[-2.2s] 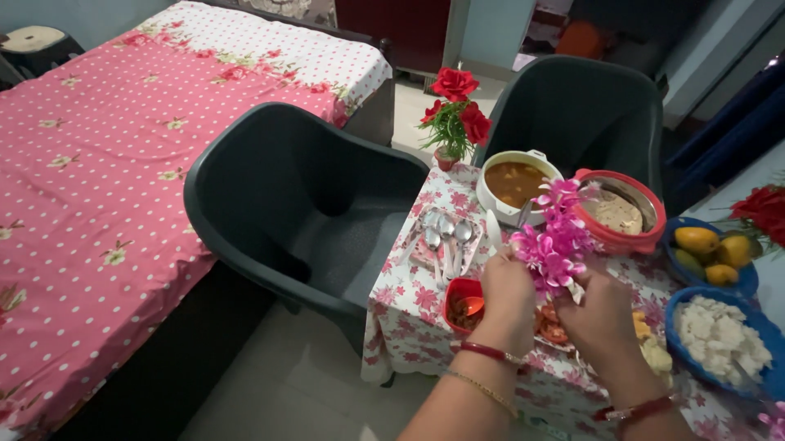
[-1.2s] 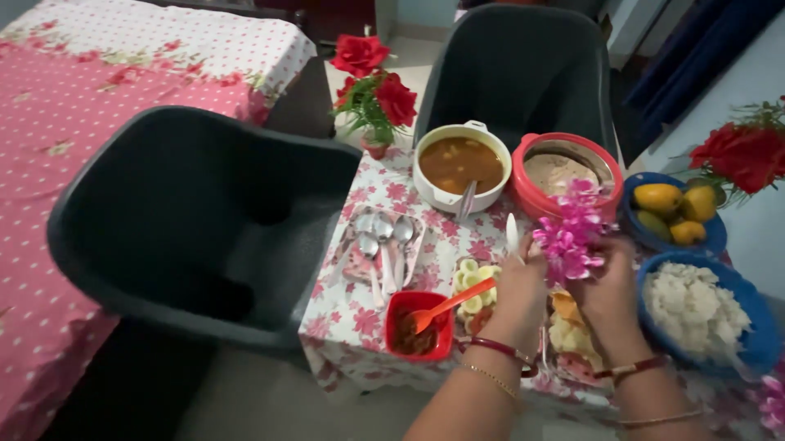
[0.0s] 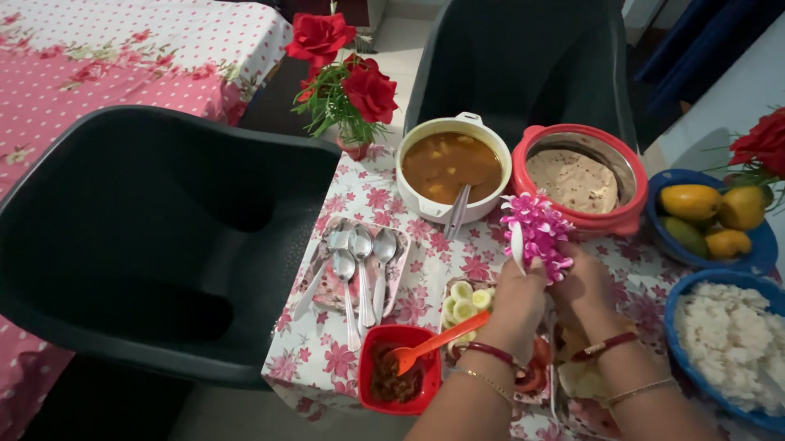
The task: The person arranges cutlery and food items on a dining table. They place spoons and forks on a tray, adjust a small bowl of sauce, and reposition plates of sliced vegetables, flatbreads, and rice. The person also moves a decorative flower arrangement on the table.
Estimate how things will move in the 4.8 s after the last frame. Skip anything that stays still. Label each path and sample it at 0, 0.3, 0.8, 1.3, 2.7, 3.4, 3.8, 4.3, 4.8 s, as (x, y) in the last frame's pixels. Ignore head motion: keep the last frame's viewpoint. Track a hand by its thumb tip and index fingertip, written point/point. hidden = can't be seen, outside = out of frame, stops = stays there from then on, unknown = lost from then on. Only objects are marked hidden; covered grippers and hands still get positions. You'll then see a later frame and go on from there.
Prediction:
pink flowers in small vase: (537, 235) (537, 237) (510, 241) stops
white plastic spoon: (518, 246) (508, 247) (499, 256) (480, 283) hidden hidden hidden outside (555, 381)
left hand: (542, 262)/(554, 263) (533, 264)/(543, 260) (519, 269)/(534, 274) (502, 298)/(540, 314) unknown
right hand: (536, 260)/(547, 242) (552, 279)/(558, 251) (555, 300)/(562, 280) (502, 379)/(507, 344) unknown

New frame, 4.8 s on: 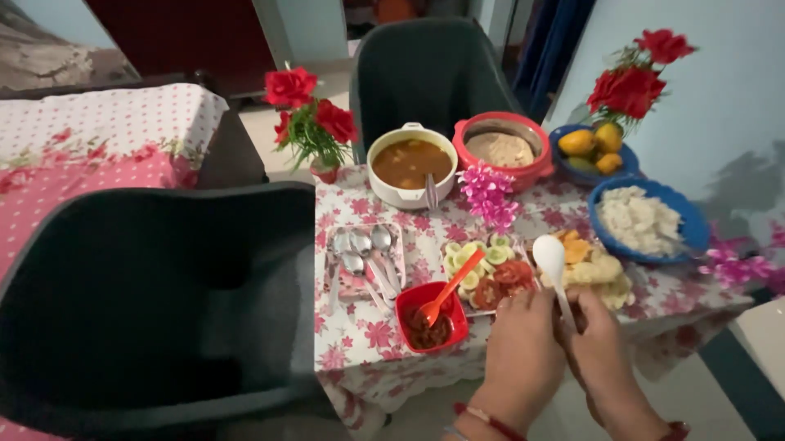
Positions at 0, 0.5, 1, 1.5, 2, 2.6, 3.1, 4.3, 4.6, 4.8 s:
white plastic spoon: (556, 277) (526, 308) (517, 301) (506, 288) (513, 295) (473, 289) (460, 286) (412, 310) (416, 302) (437, 306)
small red square sauce bowl: (430, 317) (430, 317) (430, 317) (430, 317) (430, 317) (432, 305) (417, 302) (378, 320) stops
orange plastic spoon: (450, 287) (450, 287) (450, 287) (450, 287) (450, 287) (450, 276) (430, 271) (398, 294) (396, 291) (397, 287)
left hand: (553, 319)/(556, 293) (520, 342)/(524, 319) (514, 329)/(510, 316) (512, 321)/(511, 315) (499, 338)/(502, 310) (449, 335)/(391, 285) (439, 337)/(369, 277) (340, 326)/(337, 307) (342, 320)/(336, 299) (355, 317)/(329, 305)
right hand: (553, 312)/(551, 304) (531, 328)/(536, 312) (524, 321)/(530, 304) (528, 314)/(524, 302) (509, 313)/(515, 302) (459, 307)/(464, 300) (447, 301)/(453, 295) (400, 328)/(409, 324) (402, 319)/(411, 316) (425, 322)/(434, 318)

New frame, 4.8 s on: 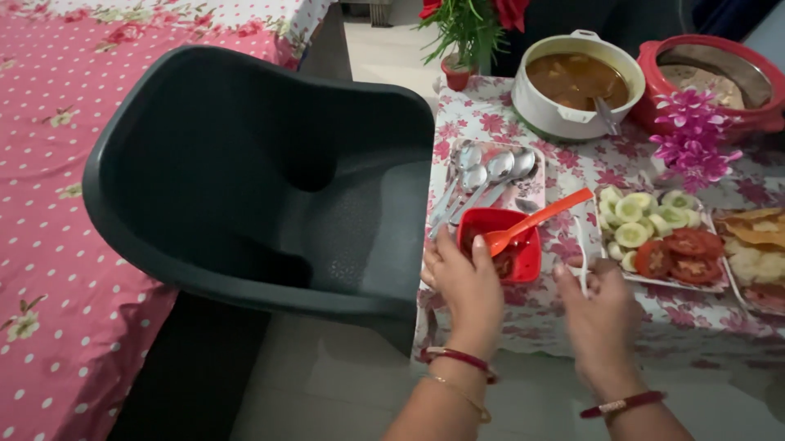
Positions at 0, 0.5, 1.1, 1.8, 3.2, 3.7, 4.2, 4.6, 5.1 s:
white plastic spoon: (581, 254) (630, 263) (722, 266) (689, 254) (701, 240) (702, 244) (715, 241) (714, 242) (715, 233)
tray of cucumber and tomato slices: (660, 238) (660, 238) (666, 244) (607, 231) (609, 232) (609, 234) (598, 231) stops
left hand: (479, 240)/(445, 221) (499, 249)/(457, 228) (606, 278)/(597, 239) (600, 285)/(558, 232) (575, 258)/(570, 227) (580, 260)/(580, 230) (692, 293)/(704, 264) (694, 292)/(703, 262) (692, 293)/(698, 264)
right hand: (561, 268)/(570, 267) (606, 283)/(631, 278) (679, 285)/(735, 287) (641, 268)/(690, 275) (671, 259)/(675, 255) (662, 263)/(668, 256) (677, 265)/(673, 270) (678, 268)/(681, 264) (685, 264)/(683, 261)

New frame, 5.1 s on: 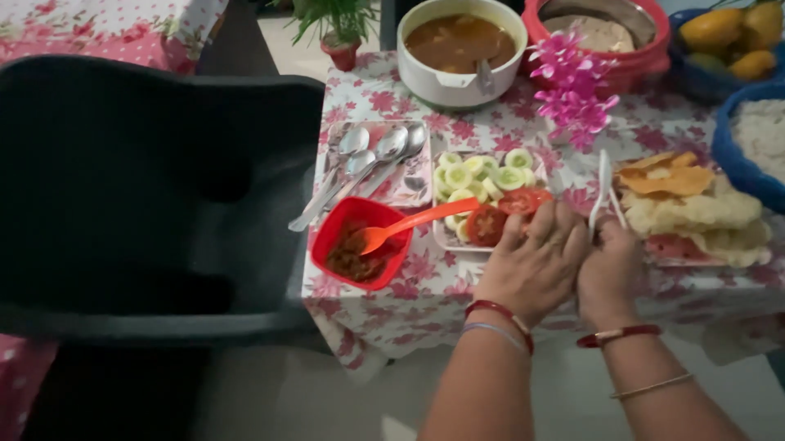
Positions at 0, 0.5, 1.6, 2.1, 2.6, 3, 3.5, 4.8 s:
white plastic spoon: (601, 190) (602, 199) (604, 196) (602, 191) (612, 194) (593, 209) (566, 204) (590, 199)
tray of papad crisps: (689, 211) (689, 211) (689, 211) (689, 211) (689, 211) (689, 211) (624, 186) (619, 191)
right hand: (578, 227)/(577, 224) (566, 232)/(566, 229) (569, 224)/(568, 216) (563, 223)/(563, 213) (586, 233)/(585, 224) (608, 245)/(624, 235) (586, 238)/(585, 223) (588, 245)/(588, 229)

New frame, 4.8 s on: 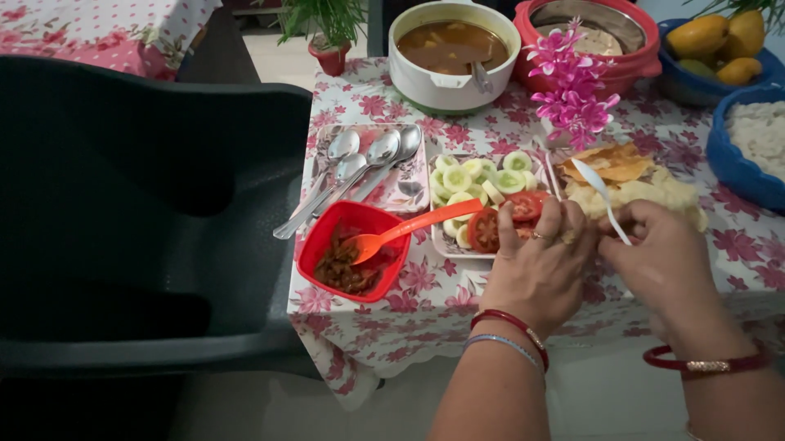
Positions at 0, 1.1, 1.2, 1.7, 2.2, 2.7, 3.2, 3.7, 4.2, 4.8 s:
white plastic spoon: (601, 196) (626, 154) (625, 156) (634, 152) outside (740, 130) (696, 128) (703, 148) (775, 188) outside
tray of papad crisps: (626, 190) (633, 195) (635, 193) (626, 184) (608, 207) stops
blue bowl of rice: (749, 145) (749, 145) (749, 145) (749, 145) (749, 145) outside (753, 161) (718, 143) stops
left hand: (576, 262)/(585, 218) (582, 264)/(603, 204) (585, 268)/(602, 209) (592, 266)/(610, 202) outside (760, 172)/(758, 148) (719, 177)/(713, 150) (721, 206)/(702, 163) (735, 272)/(751, 207) (738, 282)/(766, 233)
right hand: (600, 244)/(600, 228) (605, 193)/(590, 188) (606, 195)/(593, 190) (618, 191)/(600, 185) (762, 156)/(746, 159) (750, 169)/(750, 154) (708, 170)/(709, 163) (711, 188)/(710, 167) (723, 217)/(748, 212) (762, 227)/(739, 228)

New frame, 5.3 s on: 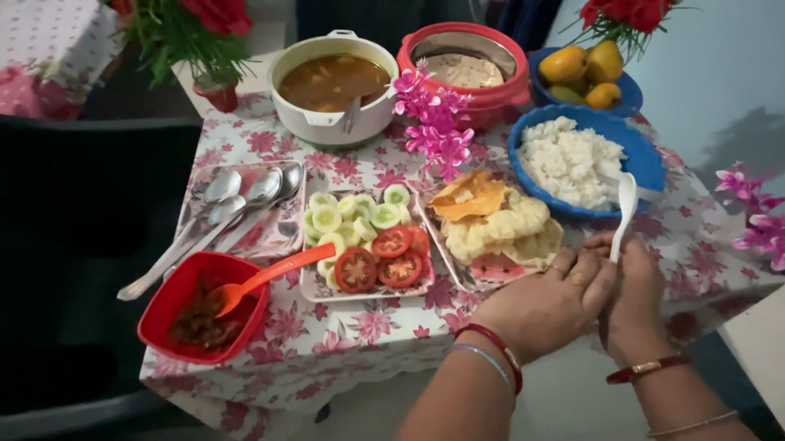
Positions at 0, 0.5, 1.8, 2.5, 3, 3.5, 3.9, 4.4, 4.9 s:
white plastic spoon: (624, 213) (621, 214) (626, 215) (637, 193) (652, 208) (656, 205) (658, 209) (668, 207) (689, 221)
blue bowl of rice: (585, 162) (585, 162) (585, 162) (589, 162) (592, 165) (594, 169) (595, 170) (602, 167) (607, 169)
left hand: (595, 315)/(606, 265) (587, 307)/(604, 265) (588, 309)/(625, 263) (602, 329)/(629, 260) (597, 321)/(627, 259) (601, 321)/(629, 258) (595, 303)/(632, 260) (593, 299)/(635, 257) (597, 311)/(612, 258)
right hand: (609, 243)/(593, 244) (596, 251)/(588, 248) (607, 255)/(604, 247) (598, 226)/(608, 216) (601, 230)/(616, 217) (602, 227)/(612, 218) (601, 228)/(619, 221) (608, 231)/(626, 222) (631, 225)/(645, 218)

